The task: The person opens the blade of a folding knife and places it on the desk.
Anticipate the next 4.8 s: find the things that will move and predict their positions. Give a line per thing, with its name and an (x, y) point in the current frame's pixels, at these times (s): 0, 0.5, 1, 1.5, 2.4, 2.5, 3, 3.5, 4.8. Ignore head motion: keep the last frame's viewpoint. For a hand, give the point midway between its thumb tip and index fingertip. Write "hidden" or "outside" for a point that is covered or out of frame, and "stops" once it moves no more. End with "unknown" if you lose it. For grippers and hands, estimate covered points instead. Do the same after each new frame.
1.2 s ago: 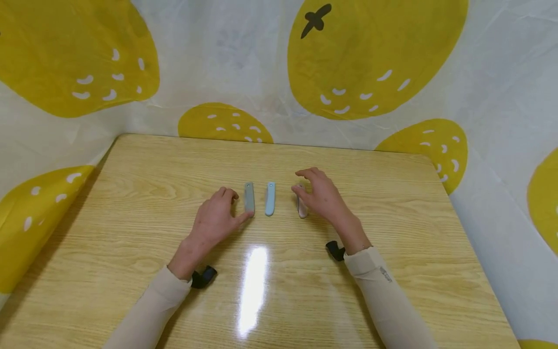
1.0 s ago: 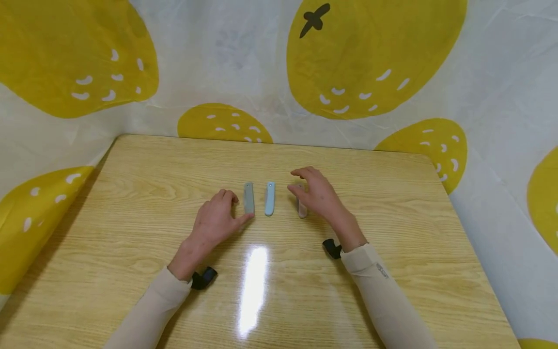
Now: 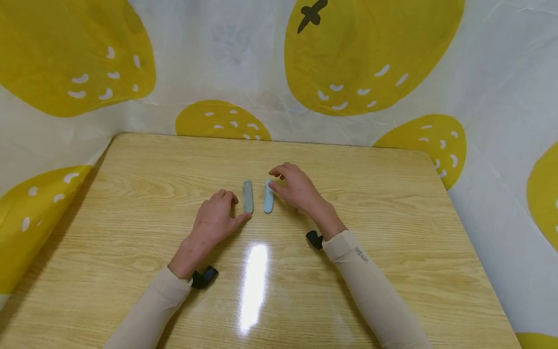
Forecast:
left hand: (247, 212) (247, 213) (246, 211) (246, 211) (243, 209) (241, 208) (241, 205) (241, 196) (235, 177)
right hand: (274, 179) (267, 180) (264, 182) (258, 181) (255, 185) (256, 185) (260, 180) (262, 177) (254, 195)

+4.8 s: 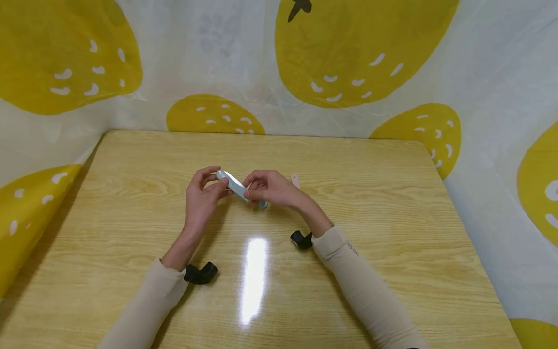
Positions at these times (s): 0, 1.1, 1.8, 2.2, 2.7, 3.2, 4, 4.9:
gray-green folding knife: (235, 186) (239, 191) (240, 192) stops
left hand: (228, 174) (234, 177) (233, 180) (233, 181) (239, 184) (240, 186) (244, 188) (244, 194)
right hand: (248, 192) (246, 185) (251, 183) (249, 181) (249, 183) (255, 179) (262, 174) (266, 172)

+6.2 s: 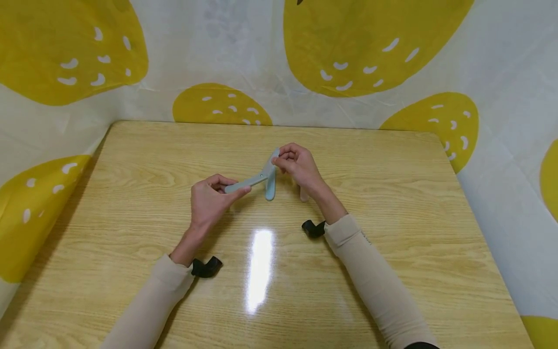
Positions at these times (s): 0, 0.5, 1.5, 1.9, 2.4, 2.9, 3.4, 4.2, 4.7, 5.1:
gray-green folding knife: (247, 183) (248, 180) (239, 181) (232, 183) stops
left hand: (248, 187) (248, 186) (240, 191) (233, 194) (231, 196) (232, 199) (231, 201) (241, 192) (262, 197) (271, 200)
right hand: (280, 158) (282, 156) (268, 146) (257, 149) (254, 153) (252, 156) (252, 160) (276, 160) (283, 167) (284, 172)

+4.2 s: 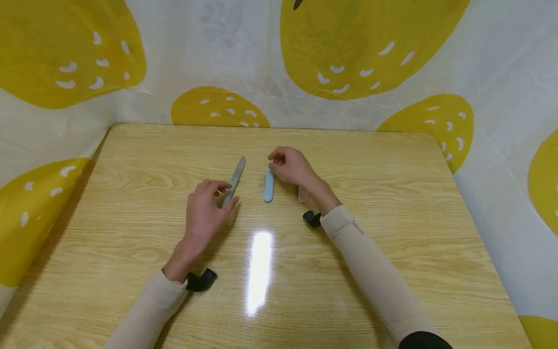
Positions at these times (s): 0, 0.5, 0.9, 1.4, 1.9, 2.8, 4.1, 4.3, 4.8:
light blue folding knife: (269, 185) (269, 185) (269, 185) (269, 185) (269, 185) (268, 184) (258, 180) (262, 186) (263, 191)
left hand: (239, 194) (260, 199) (269, 201) (273, 204) (273, 201) (264, 195) (252, 172) (254, 174) (256, 176)
right hand: (274, 162) (281, 169) (282, 174) (282, 176) (276, 172) (284, 168) (274, 185) (272, 182) (267, 185)

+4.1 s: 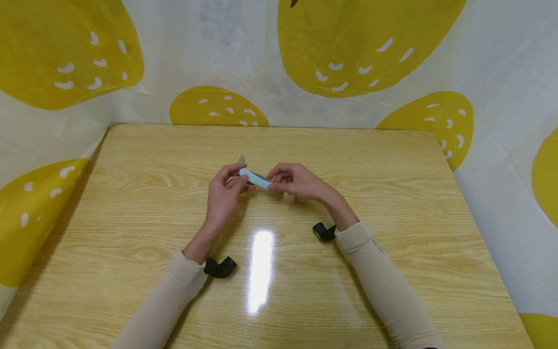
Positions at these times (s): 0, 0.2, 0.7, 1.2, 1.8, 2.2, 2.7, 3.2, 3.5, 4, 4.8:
light blue folding knife: (256, 179) (261, 185) (261, 190) (261, 191) (263, 189) (260, 186) (263, 192) (260, 192) (257, 191) (262, 193) (261, 194)
left hand: (251, 171) (253, 173) (255, 175) (258, 177) (258, 177) (254, 175) (258, 179) (254, 180) (251, 180) (263, 190) (259, 195)
right hand: (273, 184) (271, 181) (266, 184) (267, 184) (271, 180) (271, 176) (267, 177) (272, 174) (274, 172) (277, 172) (281, 169)

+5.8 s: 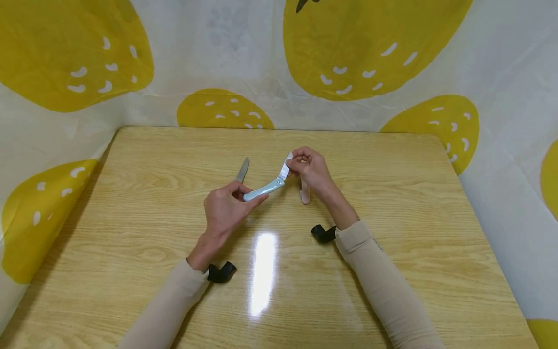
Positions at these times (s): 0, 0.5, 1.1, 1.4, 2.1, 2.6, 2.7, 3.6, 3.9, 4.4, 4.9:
left hand: (264, 197) (266, 194) (266, 194) (265, 196) (264, 210) (267, 212) (267, 212) (273, 203) (283, 200) (299, 199) (304, 198)
right hand: (293, 160) (297, 157) (296, 156) (292, 153) (282, 157) (278, 162) (277, 162) (297, 161) (304, 165) (306, 170) (308, 173)

